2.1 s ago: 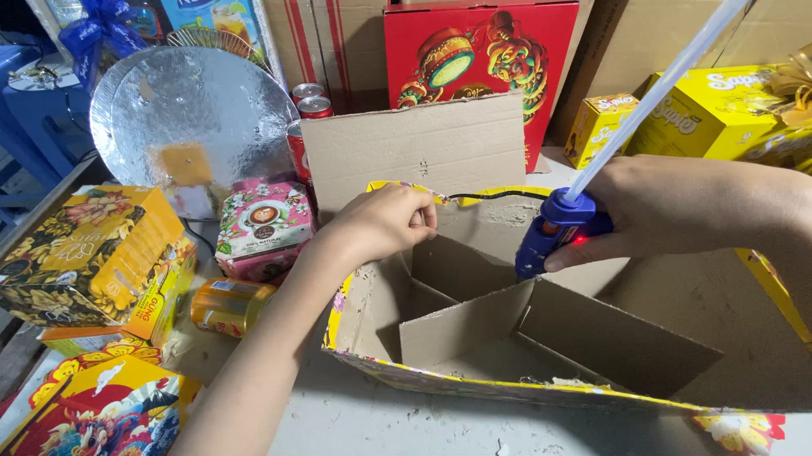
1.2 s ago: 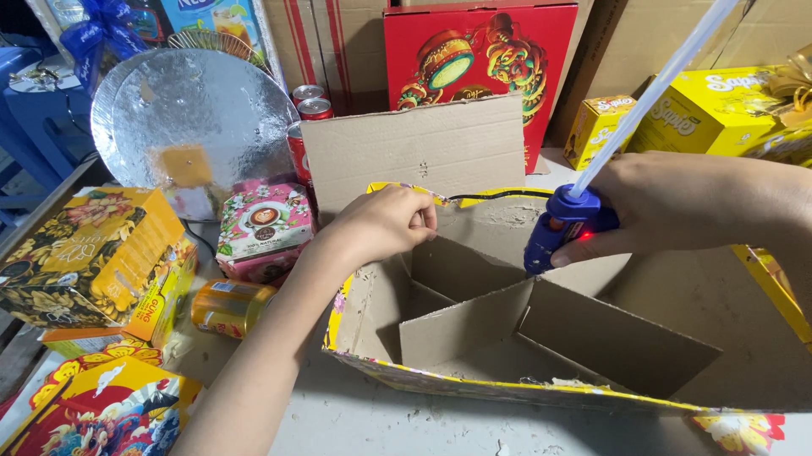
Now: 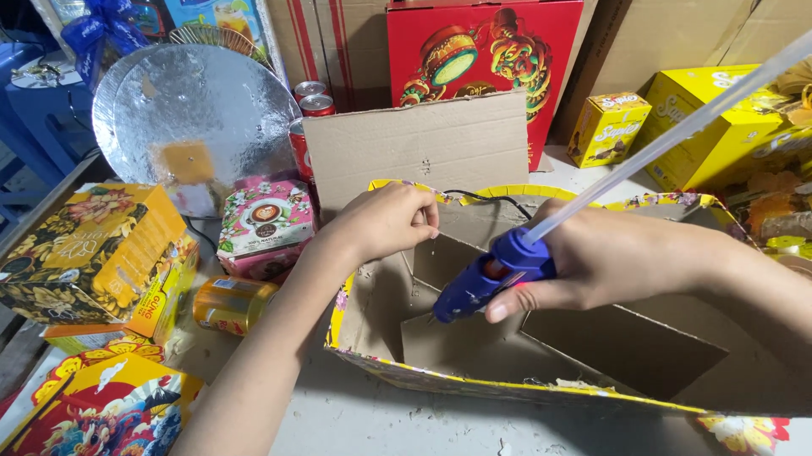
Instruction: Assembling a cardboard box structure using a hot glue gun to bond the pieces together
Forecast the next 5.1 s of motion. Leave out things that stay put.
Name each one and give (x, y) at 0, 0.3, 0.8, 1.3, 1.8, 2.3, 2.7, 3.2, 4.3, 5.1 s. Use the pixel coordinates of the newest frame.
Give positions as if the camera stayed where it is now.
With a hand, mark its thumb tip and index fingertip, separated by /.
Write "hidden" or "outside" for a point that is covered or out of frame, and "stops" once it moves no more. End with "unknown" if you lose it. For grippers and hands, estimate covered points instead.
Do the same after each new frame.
blue hot glue gun: (497, 271) (541, 223) (567, 218) (565, 219) (573, 214) (577, 215) (576, 217) (568, 221) outside (131, 284)
left hand: (431, 230)/(429, 233) (425, 232)/(428, 235) (422, 232)/(428, 234) (422, 232)/(428, 234) (421, 232)/(427, 234) (427, 233)/(427, 235) (427, 232)/(428, 233) (428, 232)/(429, 235) (432, 173)/(441, 183) outside
right hand: (497, 323)/(477, 307) (538, 267)/(535, 261) (560, 255)/(584, 251) (555, 260)/(576, 251) (562, 255)/(602, 252) (567, 253)/(579, 237) (565, 256)/(580, 241) (556, 262)/(571, 247) outside (191, 274)/(112, 254)

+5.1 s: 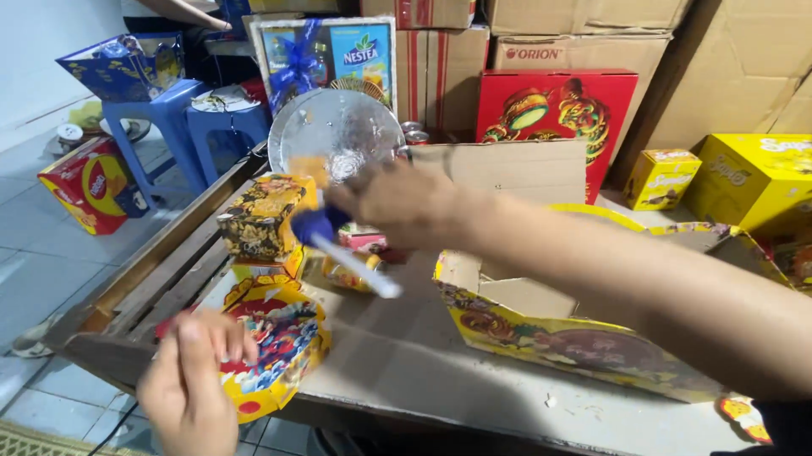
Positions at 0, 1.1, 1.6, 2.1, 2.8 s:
blue hot glue gun: (320, 223) (367, 329) (365, 336) (364, 325) (364, 325)
flat brown cardboard sheet: (507, 184) (507, 184) (507, 184) (507, 184) (486, 178)
right hand: (370, 213)/(332, 195) (381, 308)/(377, 303) (364, 293)/(364, 303) (716, 362)/(687, 316) (783, 370)/(791, 338)

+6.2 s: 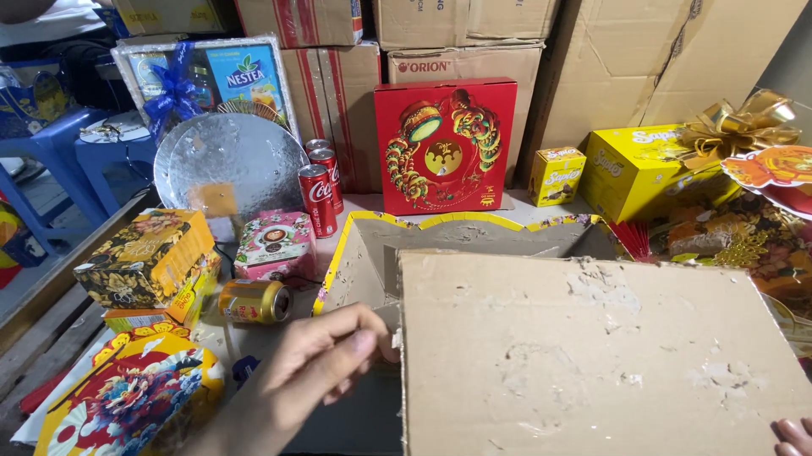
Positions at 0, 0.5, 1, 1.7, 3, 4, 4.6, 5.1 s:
flat brown cardboard sheet: (596, 367) (565, 377) (491, 393) (411, 418) (425, 405) (434, 413) (442, 415) (440, 406)
left hand: (367, 340)/(374, 367) (365, 369)/(354, 405) (342, 329)/(344, 303) (361, 394)/(363, 355) (339, 360)/(341, 330) (350, 376)/(341, 351) (356, 377)/(352, 341) (321, 352)/(329, 324)

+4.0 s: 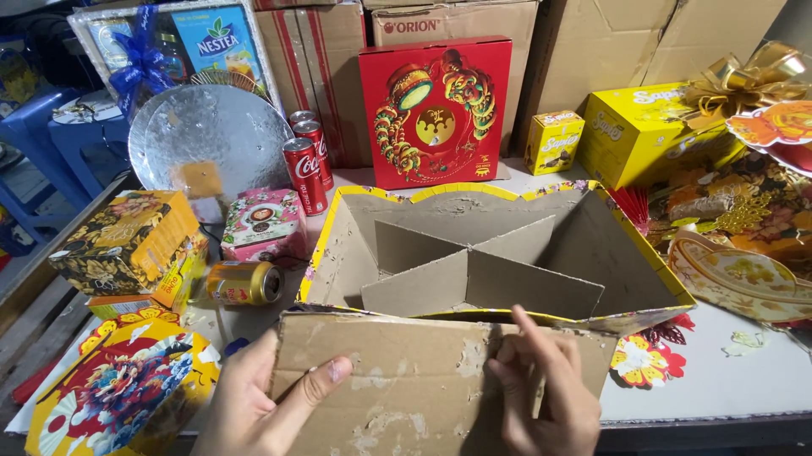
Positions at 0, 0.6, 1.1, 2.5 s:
left hand: (343, 364)/(332, 338) (348, 366)/(344, 327) (311, 341)/(320, 310) (313, 357)/(316, 324)
right hand: (499, 352)/(522, 308) (519, 338)/(514, 343) (716, 335)/(710, 327) (677, 353)/(667, 365)

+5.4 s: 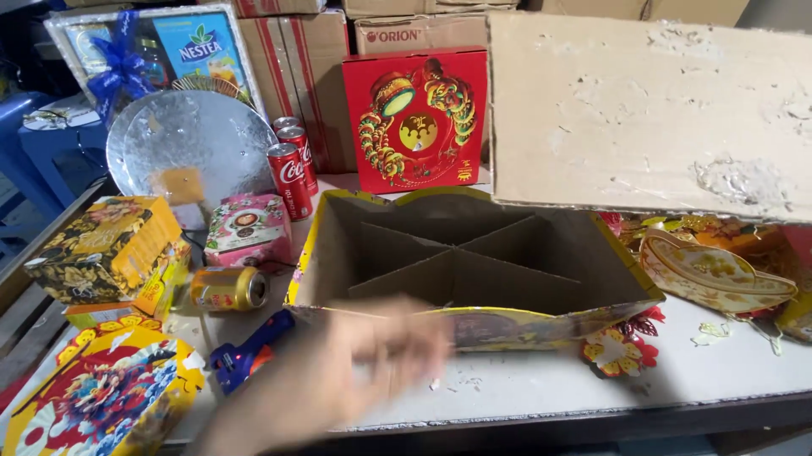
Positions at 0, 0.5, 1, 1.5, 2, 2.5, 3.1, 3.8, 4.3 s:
flat brown cardboard sheet: hidden hidden (558, 182) (498, 229) (471, 249) (451, 255) (451, 255) (459, 259) (452, 251)

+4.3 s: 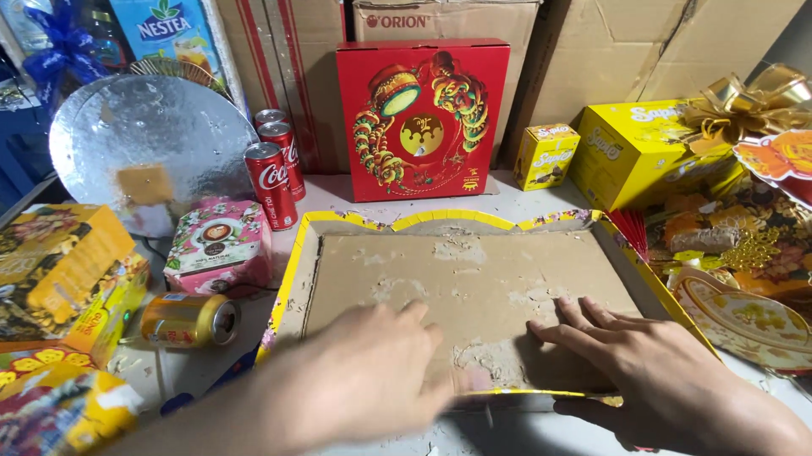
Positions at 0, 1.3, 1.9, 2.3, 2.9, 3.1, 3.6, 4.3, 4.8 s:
flat brown cardboard sheet: (463, 304) (463, 308) (468, 310) (486, 324) stops
left hand: (488, 379)/(425, 355) (545, 313)/(528, 275) (592, 278)/(572, 293) (570, 284)/(522, 313) (611, 336)/(570, 371) (617, 372)/(598, 409) (607, 437)/(577, 453) outside (407, 329)/(447, 257)
right hand: (615, 412)/(536, 327) (584, 354)/(557, 269) (583, 357)/(585, 306) (595, 298)/(573, 249) (784, 314)/(775, 302) outside/(788, 451) outside/(650, 446) (783, 406)/(803, 442) (583, 376)/(520, 265)

